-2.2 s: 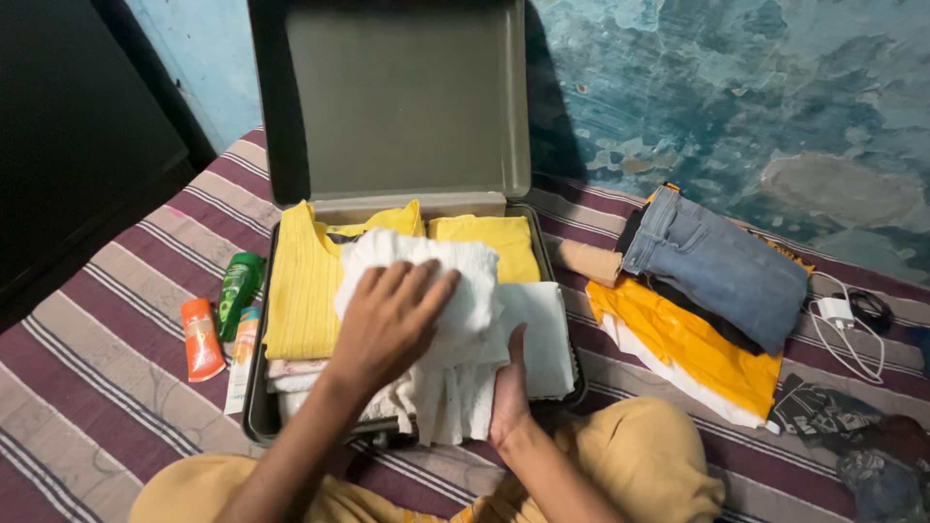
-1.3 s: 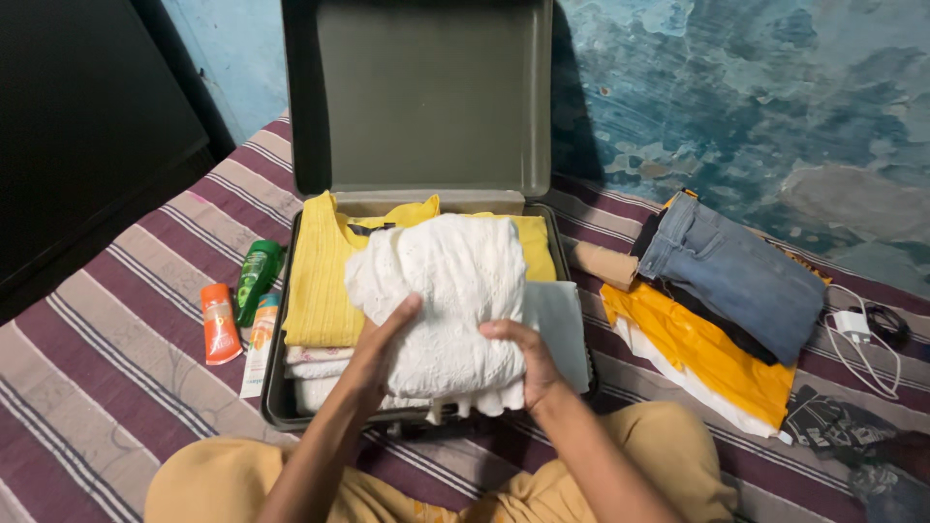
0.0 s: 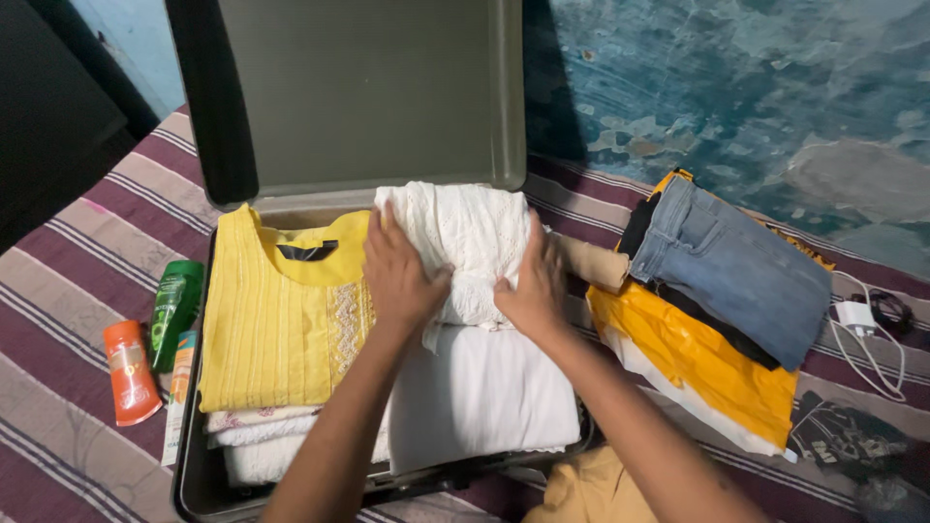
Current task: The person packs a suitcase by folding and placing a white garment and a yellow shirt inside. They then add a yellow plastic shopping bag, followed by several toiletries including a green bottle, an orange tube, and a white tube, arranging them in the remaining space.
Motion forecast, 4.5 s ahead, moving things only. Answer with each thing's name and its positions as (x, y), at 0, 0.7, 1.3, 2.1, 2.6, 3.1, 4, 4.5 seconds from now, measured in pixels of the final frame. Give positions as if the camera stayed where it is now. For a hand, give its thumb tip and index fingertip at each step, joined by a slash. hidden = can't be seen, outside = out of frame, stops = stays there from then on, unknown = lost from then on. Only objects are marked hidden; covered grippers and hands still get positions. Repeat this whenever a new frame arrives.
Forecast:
white lace garment: (458, 247) (464, 258) (457, 258) (481, 258) (474, 253) (470, 246) (463, 254) (463, 254)
left hand: (448, 269)/(385, 205) (472, 315)/(451, 229) (473, 305)/(439, 226) (490, 313)/(499, 237) (488, 305)/(493, 230) (488, 309)/(488, 227) (485, 357)/(476, 287) (490, 360)/(477, 293)
right hand: (505, 282)/(537, 218) (486, 314)/(478, 229) (479, 305)/(472, 229) (470, 411)/(472, 341) (470, 422)/(459, 331) (463, 351)/(488, 252) (481, 371)/(486, 291) (480, 375)/(491, 298)

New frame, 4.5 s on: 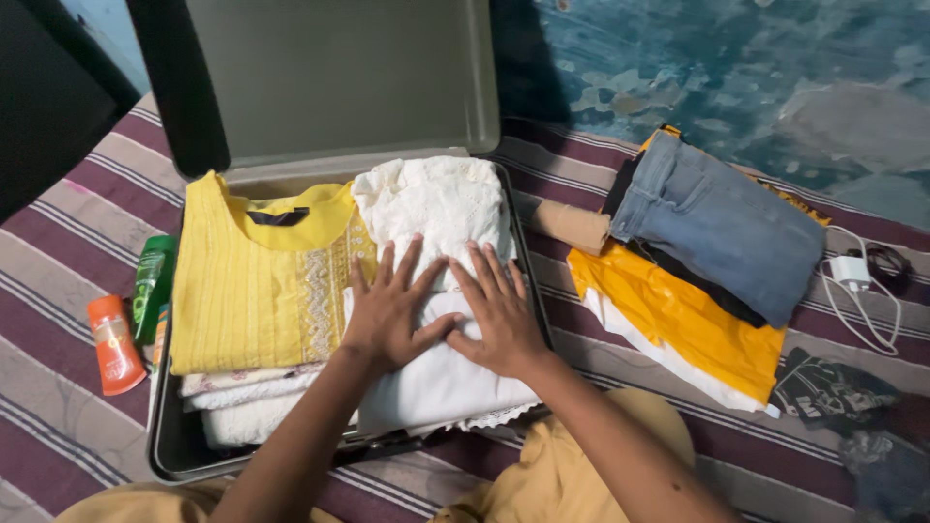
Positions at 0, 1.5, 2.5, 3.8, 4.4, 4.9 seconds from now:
yellow plastic shopping bag: (680, 324) (641, 289) (722, 311) (354, 294) (368, 306) (371, 304)
left hand: (456, 319)/(443, 255) (664, 297)/(643, 305) (726, 285)/(716, 294) (205, 264)/(206, 268) (317, 249)/(275, 196) (339, 260)/(306, 220)
right hand: (449, 335)/(455, 258) (704, 241)/(673, 264) (724, 247)/(698, 275) (483, 223)/(492, 191) (416, 234)/(442, 163) (403, 246)/(432, 190)

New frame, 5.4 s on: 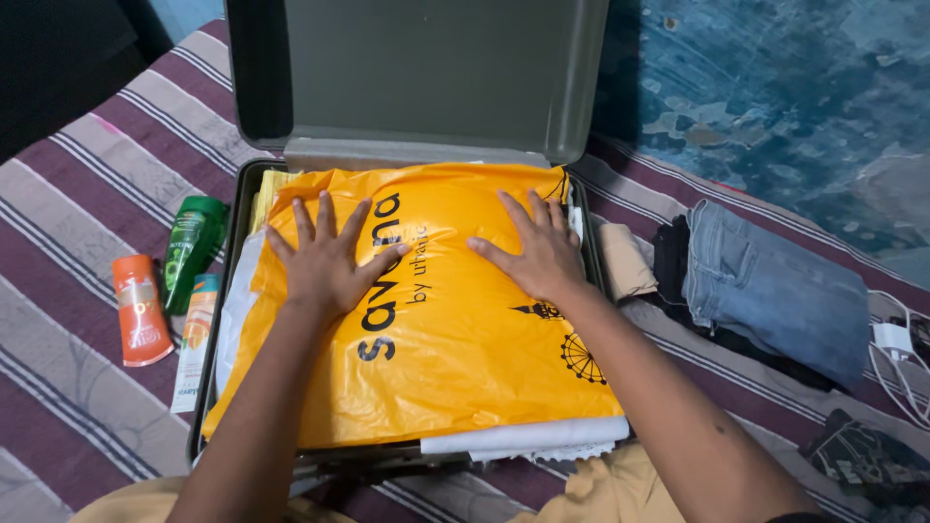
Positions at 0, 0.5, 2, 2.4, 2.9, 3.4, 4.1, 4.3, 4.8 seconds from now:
yellow plastic shopping bag: (421, 308) (415, 313) (426, 306) (432, 289) (426, 298) (430, 293) (446, 306) (443, 297) (439, 241)
dark green suitcase: (411, 171) (411, 171) (411, 171) (411, 171) (411, 171) (411, 171) (436, 154) (433, 150) (421, 122)
left hand: (399, 253)/(363, 203) (433, 323)/(395, 238) (481, 425)/(471, 301) (479, 423)/(470, 305) (432, 371)/(383, 267) (409, 346)/(352, 258) (459, 481)/(424, 336) (448, 464)/(419, 335) (451, 396)/(420, 279)
right hand: (473, 248)/(505, 193) (467, 338)/(503, 242) (501, 427)/(517, 316) (498, 422)/(516, 320) (498, 422)/(520, 321) (500, 421)/(515, 317) (471, 460)/(503, 355) (468, 454)/(498, 351) (471, 388)/(492, 293)

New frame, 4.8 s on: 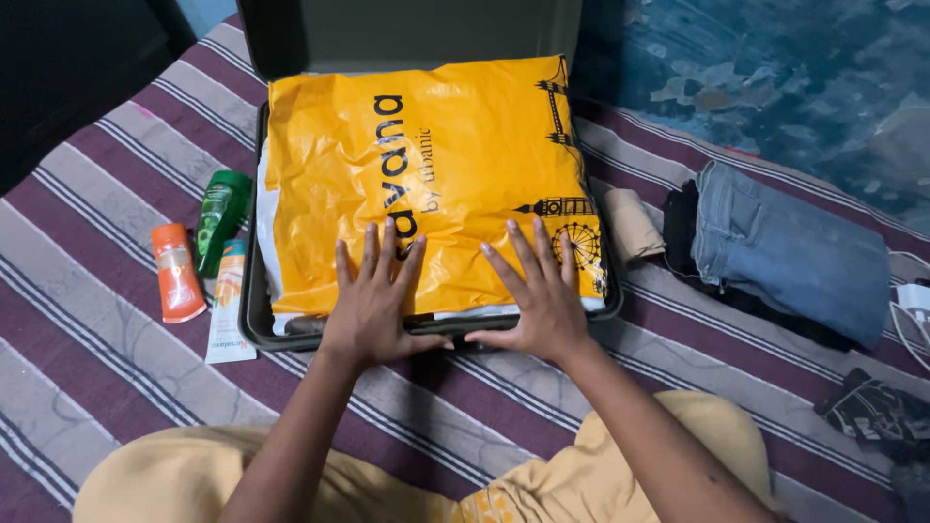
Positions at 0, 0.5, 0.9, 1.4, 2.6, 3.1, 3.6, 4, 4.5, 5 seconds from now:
yellow plastic shopping bag: (429, 192) (437, 187) (437, 187) (437, 187) (437, 188) (433, 165) (431, 163) (425, 165) (432, 171) (440, 176)
rolled beige cloth: (632, 224) (632, 224) (633, 213) (640, 221) (659, 213) (394, 277) (337, 284) (324, 296) (315, 304) (337, 300)
left hand: (450, 346)/(417, 236) (455, 327)/(411, 232) (446, 307)/(404, 237) (432, 319)/(407, 246) (363, 301)/(358, 243) (341, 218)/(336, 197) (330, 227)/(325, 204) (310, 304)/(290, 226) (292, 307)/(291, 249) (306, 314)/(327, 267)
right hand: (468, 338)/(484, 245) (603, 205)/(635, 181) (638, 241)/(628, 218) (642, 265)/(633, 245) (654, 231)/(685, 203) (441, 315)/(420, 265) (354, 311)/(336, 253) (348, 315)/(348, 282) (343, 311)/(346, 289) (347, 318)/(343, 303)

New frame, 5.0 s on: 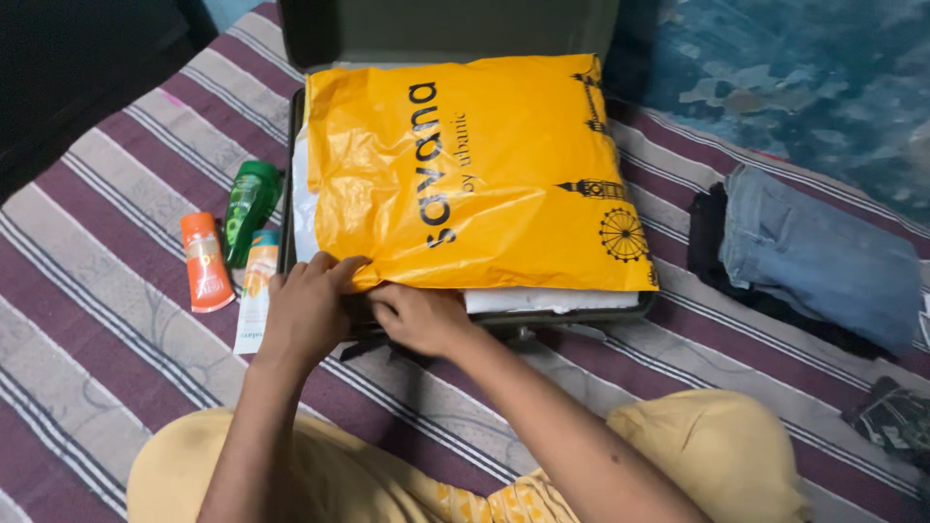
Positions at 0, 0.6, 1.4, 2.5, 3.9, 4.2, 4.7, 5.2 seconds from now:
rolled beige cloth: (365, 290) (389, 279) stops
dark patterned cloth: (891, 421) (891, 421) (891, 421) outside (553, 326) (540, 321) (562, 340) (603, 353)
white tube with teal cap: (257, 291) (257, 291) (257, 291) (257, 291) (257, 291) (259, 246) (215, 250) (469, 323)
left hand: (336, 308)/(358, 262) (409, 298)/(382, 250) (658, 340)/(662, 304) (649, 350)/(648, 329) (256, 247)/(250, 243) (265, 260)/(242, 258) (250, 265)/(228, 269) (479, 356)/(465, 307)
right hand: (376, 313)/(371, 299) (521, 328)/(524, 298) (843, 351)/(848, 344) (843, 416)/(873, 412) (498, 341)/(509, 312) (501, 343)/(509, 318) (523, 362)/(530, 337) (583, 348)/(603, 328)

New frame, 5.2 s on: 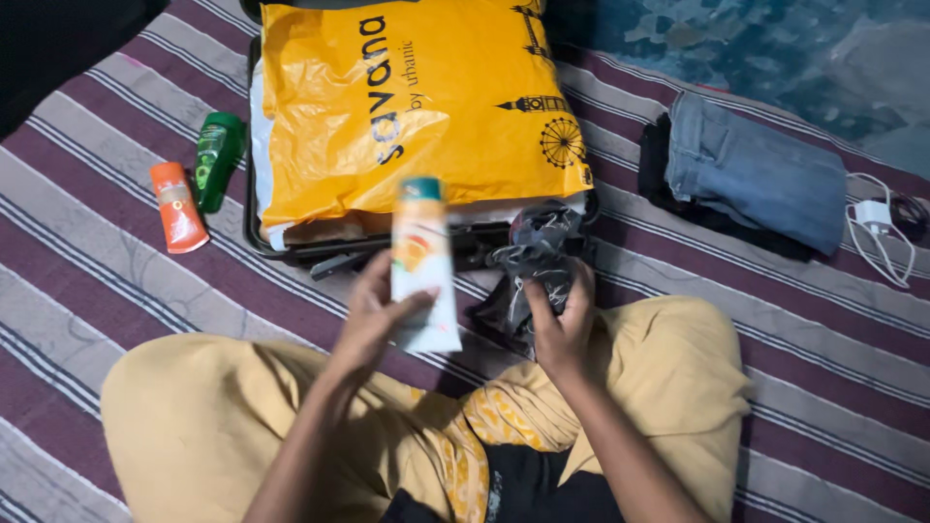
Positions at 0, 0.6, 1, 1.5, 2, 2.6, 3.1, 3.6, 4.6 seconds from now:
dark patterned cloth: (535, 269) (522, 287) (527, 272) (593, 255) (557, 258) (566, 261) (571, 268) (556, 272) (553, 280)
white tube with teal cap: (423, 266) (465, 314) (460, 316) (460, 320) (448, 340) (463, 347) (456, 350) (452, 332) (446, 344)
left hand: (432, 295)/(419, 253) (438, 287)/(479, 305) (442, 287)/(475, 314) (445, 291)/(477, 291) (454, 293)/(472, 287) (474, 303)/(495, 297) (466, 312)/(480, 297) (446, 291)/(463, 279) (425, 285)/(469, 293)
right hand: (530, 282)/(549, 263) (481, 343)/(454, 306) (493, 310)/(485, 275) (589, 271)/(605, 236) (480, 294)/(477, 262) (514, 276)/(504, 290) (498, 294)/(505, 285) (475, 319)/(471, 301) (474, 331)/(453, 313)

